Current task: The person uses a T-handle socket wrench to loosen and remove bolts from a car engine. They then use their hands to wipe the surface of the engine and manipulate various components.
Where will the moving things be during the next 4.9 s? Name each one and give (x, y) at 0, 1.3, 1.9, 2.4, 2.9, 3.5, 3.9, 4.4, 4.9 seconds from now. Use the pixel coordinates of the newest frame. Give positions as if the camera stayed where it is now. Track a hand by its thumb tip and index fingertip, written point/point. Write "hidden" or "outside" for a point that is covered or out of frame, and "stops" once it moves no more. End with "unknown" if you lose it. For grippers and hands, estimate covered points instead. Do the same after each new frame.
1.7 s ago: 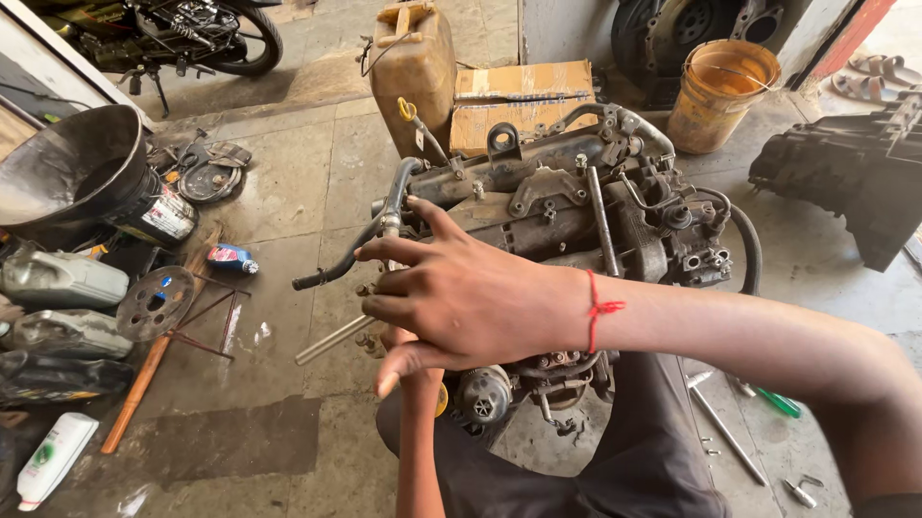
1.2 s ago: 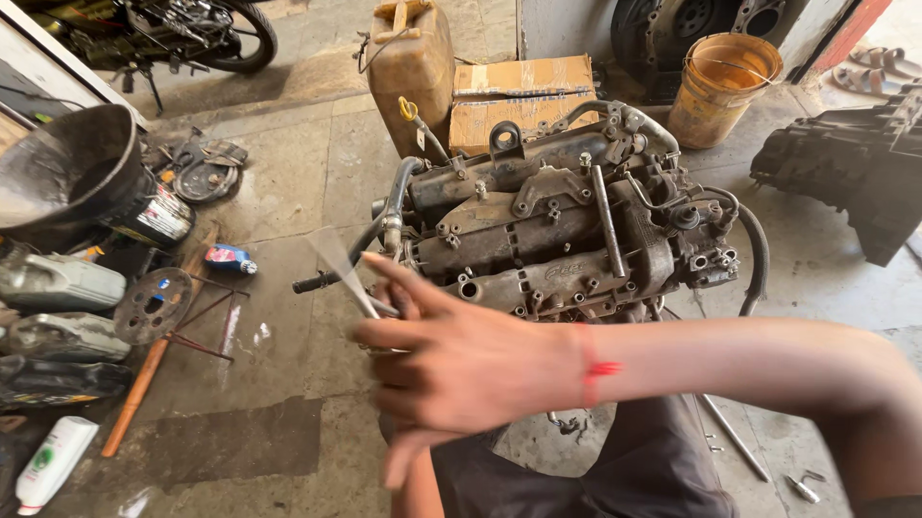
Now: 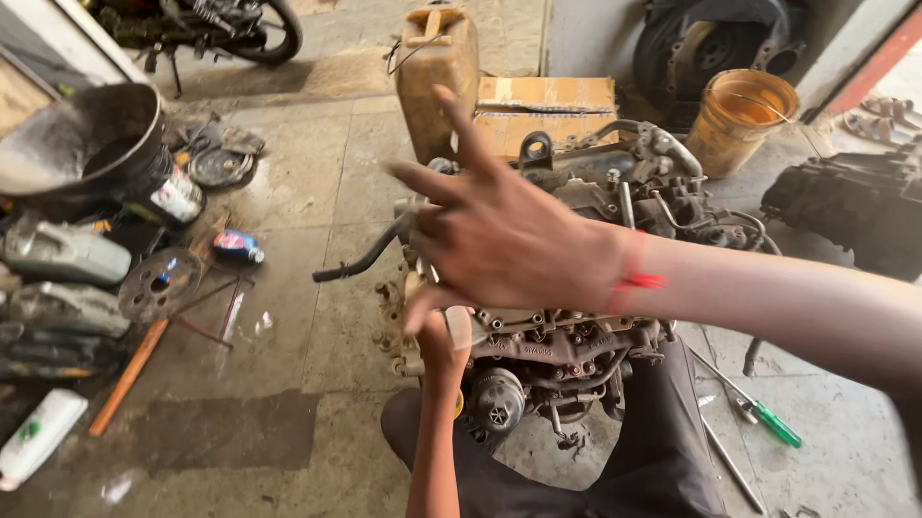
T-handle socket wrench: (429, 273) (413, 329) (425, 336) (401, 291) (402, 285) (376, 284) (364, 307) (360, 310) (371, 313)
left hand: (458, 288)/(459, 299) (461, 293)/(461, 297) (451, 294)/(446, 293) (425, 272)/(438, 296) (427, 266)/(437, 290) (411, 263)/(426, 289) (394, 277)/(413, 298) (393, 283)/(413, 299) (401, 286)/(420, 304)
right hand: (397, 327)/(451, 237) (397, 364)/(391, 300) (421, 401)/(408, 355) (510, 365)/(468, 288) (532, 378)/(525, 357) (493, 345)/(476, 326) (458, 323)/(457, 320) (456, 328)/(460, 319) (454, 334)/(450, 317)

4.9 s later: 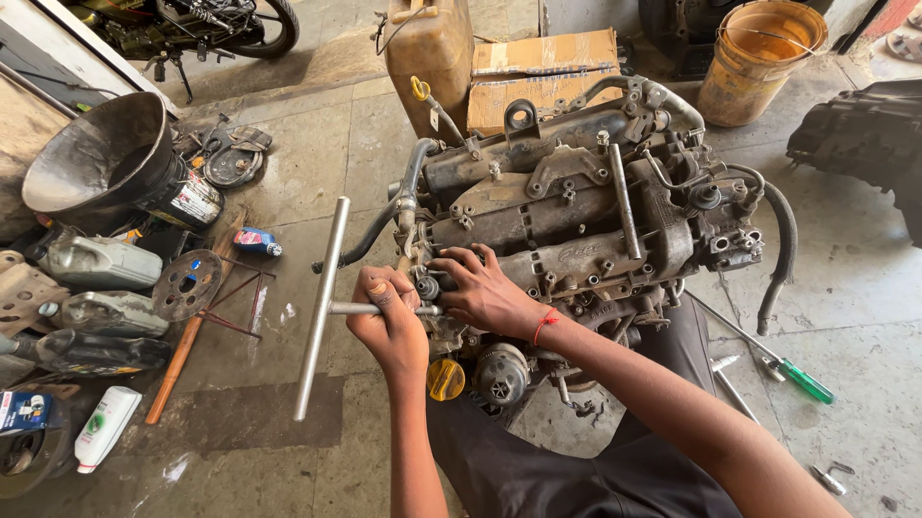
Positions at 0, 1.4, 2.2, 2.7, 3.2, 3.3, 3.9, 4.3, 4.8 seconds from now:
T-handle socket wrench: (350, 308) (369, 344) hidden hidden hidden hidden (460, 344) (538, 117) (536, 156)
small engine bolt: (439, 311) (729, 374) hidden hidden (727, 404) (720, 404) hidden hidden hidden
left hand: (375, 280)/(402, 294) (396, 306)/(429, 319) (518, 293)/(531, 311) (576, 297)/(581, 314) (577, 305)/(583, 319) (574, 304)/(580, 319) (539, 282)/(550, 311) (566, 128)/(577, 148) (567, 163)/(575, 150)
right hand: (451, 318)/(446, 303) (741, 373)/(730, 370) (689, 391)/(695, 391) (722, 392)/(723, 390) (728, 398)/(736, 393) (720, 401)/(726, 401) (770, 375)/(771, 371) (733, 266)/(729, 249) (558, 166)/(560, 81)

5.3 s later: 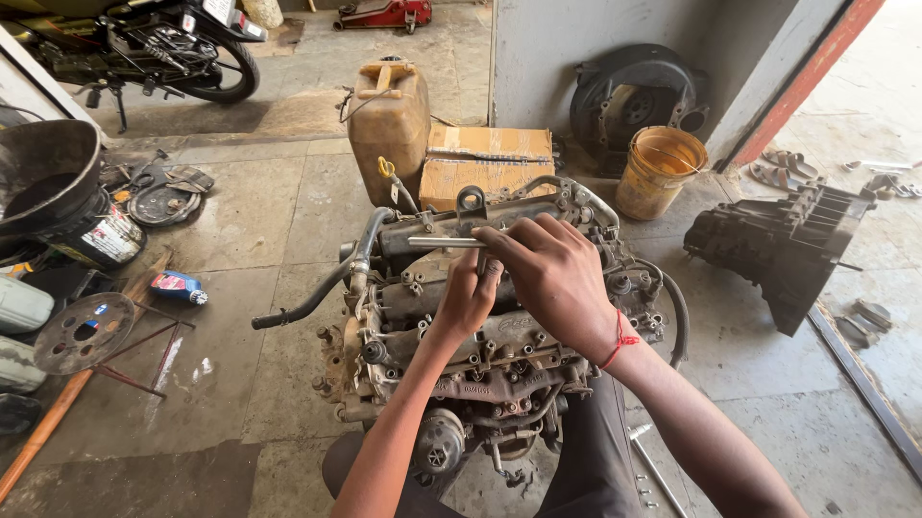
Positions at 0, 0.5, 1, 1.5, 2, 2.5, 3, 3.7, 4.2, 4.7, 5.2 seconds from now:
T-handle socket wrench: (473, 245) (474, 243) (477, 231) (480, 232) (478, 250) (468, 234) (468, 232) (500, 213) (504, 216) stops
steel extension pipe: (582, 266) (582, 266) (582, 266) (582, 266) (582, 266) (582, 266) (582, 266) (571, 273) (611, 241) (604, 197) (752, 357)
left hand: (500, 254)/(498, 257) (500, 251)/(494, 265) (499, 245)/(501, 240) (501, 243)/(502, 241) (493, 273)/(497, 282) (494, 265)/(488, 255) (506, 246)/(479, 216) (509, 215)/(472, 215) stops
right hand: (512, 261)/(481, 227) (501, 257)/(473, 224) (503, 242)/(478, 211) (500, 238)/(484, 209) (480, 247)/(482, 211) (468, 245)/(460, 207) (517, 238)/(503, 189) (594, 303)/(594, 283) (665, 257)/(656, 244) (669, 179)/(659, 179) (757, 389)/(741, 383)

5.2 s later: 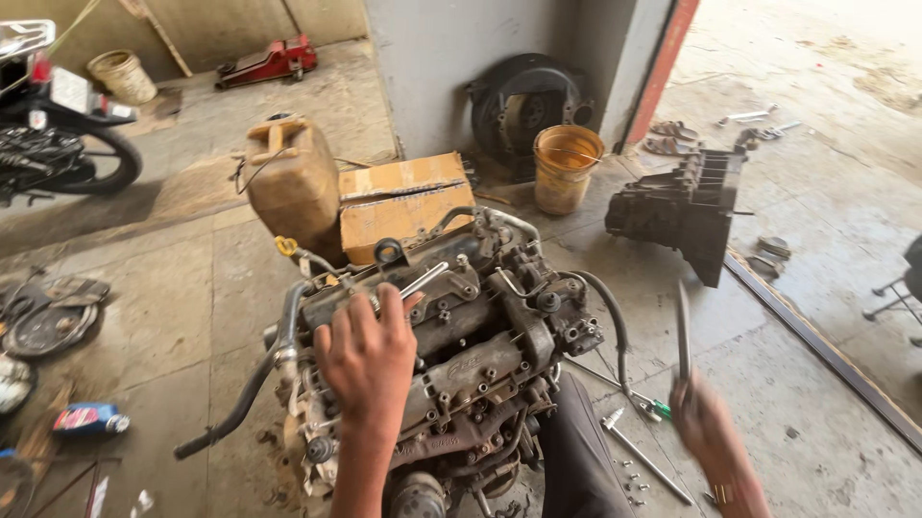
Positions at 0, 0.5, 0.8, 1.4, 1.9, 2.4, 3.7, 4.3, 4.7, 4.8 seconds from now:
T-handle socket wrench: (409, 289) (406, 286) (401, 289) (391, 300) (400, 331) (397, 335) (397, 334) (393, 335) (400, 343) (402, 345)
steel extension pipe: (683, 338) (557, 279) (488, 241) (429, 269) (422, 261) (414, 264) stops
left hand: (413, 289)/(377, 294) (406, 286)/(377, 301) (403, 288)/(375, 306) (425, 303)/(361, 264) (396, 294)/(361, 309) (398, 292)/(355, 314) (397, 290)/(357, 316) (394, 296)/(352, 314) (398, 289)/(357, 316) (399, 290)/(356, 314)
right hand: (694, 368)/(680, 365) (598, 284)/(589, 265) (540, 221)/(517, 211) (455, 256)/(465, 241) (443, 231)/(461, 231) (446, 237)/(440, 233) (420, 232)/(457, 232) (422, 215)/(443, 219) (416, 211)/(440, 216) (415, 213)/(443, 218)

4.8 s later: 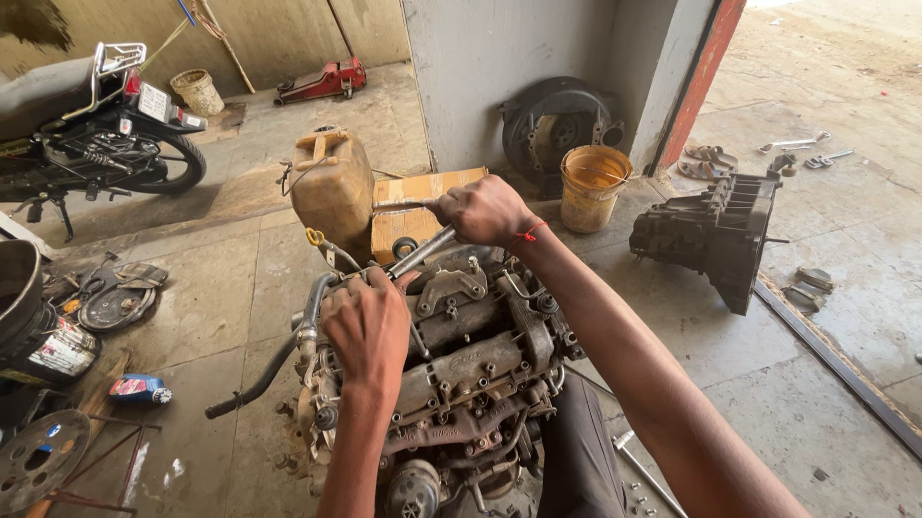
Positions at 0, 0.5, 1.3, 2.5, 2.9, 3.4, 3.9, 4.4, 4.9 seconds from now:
steel extension pipe: (425, 250) (426, 252) (436, 265) (458, 281) (424, 285) (453, 268) (425, 261) stops
left hand: (412, 274)/(372, 293) (411, 275)/(373, 299) (416, 287)/(373, 295) (439, 295)/(393, 289) (410, 292)/(371, 281) (440, 284)/(396, 289) (422, 280)/(374, 285) (412, 274)/(376, 302) (408, 279)/(371, 299)
right hand: (432, 207)/(458, 214) (430, 206)/(457, 215) (467, 217)/(474, 225) (486, 275)/(504, 273) (459, 291)/(477, 287) (485, 251)/(497, 254) (434, 243)/(466, 239) (426, 249)/(475, 244) (434, 230)/(455, 233)

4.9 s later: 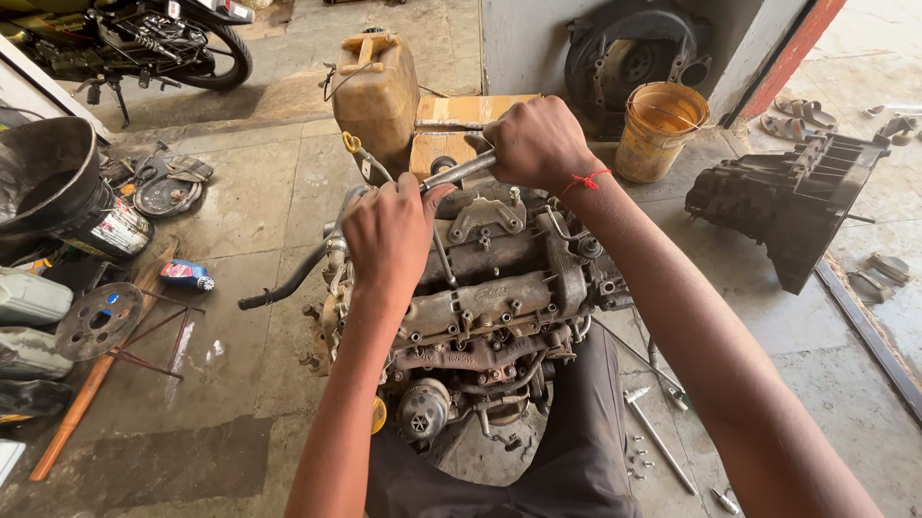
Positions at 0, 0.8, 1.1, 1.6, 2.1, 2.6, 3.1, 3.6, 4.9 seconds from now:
T-handle socket wrench: (439, 248) (441, 243) (424, 237) (424, 192) (430, 190) (425, 201) (423, 202) (422, 212) (444, 219)
steel extension pipe: (464, 170) (452, 177) (430, 156) (463, 140) (578, 173) (527, 221) (531, 220) (533, 259) (533, 259)
left hand: (450, 190)/(410, 206) (444, 190)/(408, 213) (423, 178)/(390, 202) (433, 189)/(401, 203) (431, 197)/(408, 231) (429, 203)/(402, 232) (428, 204)/(402, 233) (433, 230)/(438, 205) (462, 220)/(470, 215)
right hand: (483, 143)/(505, 149) (484, 134)/(495, 135) (451, 113)/(467, 118) (471, 94)/(478, 88) (590, 200)/(587, 156) (523, 255)/(522, 217) (517, 239)/(525, 213) (424, 173)/(450, 194) (412, 212)/(437, 231)

